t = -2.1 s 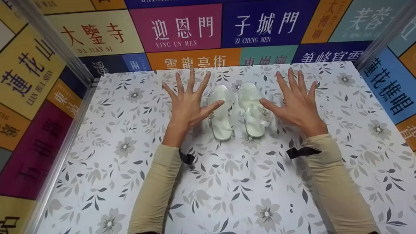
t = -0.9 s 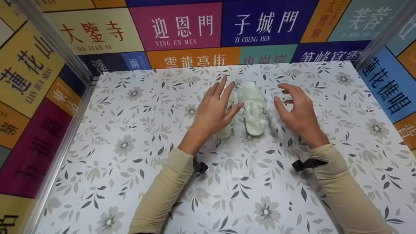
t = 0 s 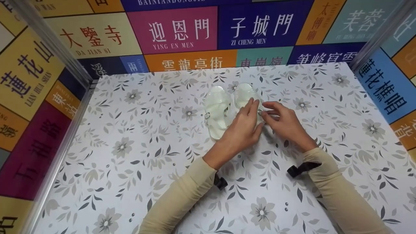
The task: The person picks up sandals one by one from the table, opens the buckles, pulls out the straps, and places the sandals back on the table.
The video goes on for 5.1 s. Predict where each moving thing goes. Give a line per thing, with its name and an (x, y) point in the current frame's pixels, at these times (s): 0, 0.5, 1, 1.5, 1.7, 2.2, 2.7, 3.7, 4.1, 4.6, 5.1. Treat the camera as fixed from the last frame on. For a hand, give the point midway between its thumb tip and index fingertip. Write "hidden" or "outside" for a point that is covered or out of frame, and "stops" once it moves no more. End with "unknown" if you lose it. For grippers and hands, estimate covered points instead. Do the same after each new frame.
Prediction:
pale green jelly sandal: (249, 109) (249, 109) (248, 112) (246, 120) (245, 124) (245, 127) (247, 130) stops
left hand: (263, 108) (262, 109) (266, 112) (264, 126) (263, 131) (259, 131) (266, 132) (265, 136) stops
right hand: (266, 106) (262, 109) (263, 114) (262, 125) (261, 129) (259, 129) (264, 136) (270, 137) stops

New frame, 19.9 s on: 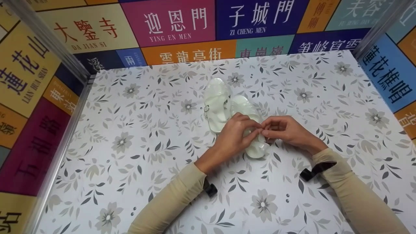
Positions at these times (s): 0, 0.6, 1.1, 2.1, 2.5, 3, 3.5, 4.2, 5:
pale green jelly sandal: (248, 125) (249, 127) (249, 126) (252, 121) (256, 107) (257, 97) stops
left hand: (265, 126) (267, 120) (256, 128) (260, 122) (263, 110) (261, 101) (262, 100) (234, 93) (215, 101)
right hand: (266, 130) (268, 132) (266, 132) (268, 122) (271, 113) (270, 100) (272, 99) (251, 95) (226, 107)

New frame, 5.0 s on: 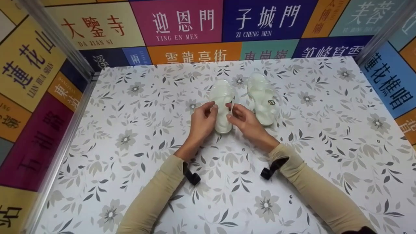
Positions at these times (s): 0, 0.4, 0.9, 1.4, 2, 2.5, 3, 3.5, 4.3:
pale green jelly sandal: (222, 106) (226, 106) (235, 113) (240, 121) stops
left hand: (220, 101) (225, 105) (234, 112) (239, 119) (233, 116) (236, 123) stops
right hand: (231, 107) (234, 111) (244, 119) (251, 125) (250, 110) (241, 123) stops

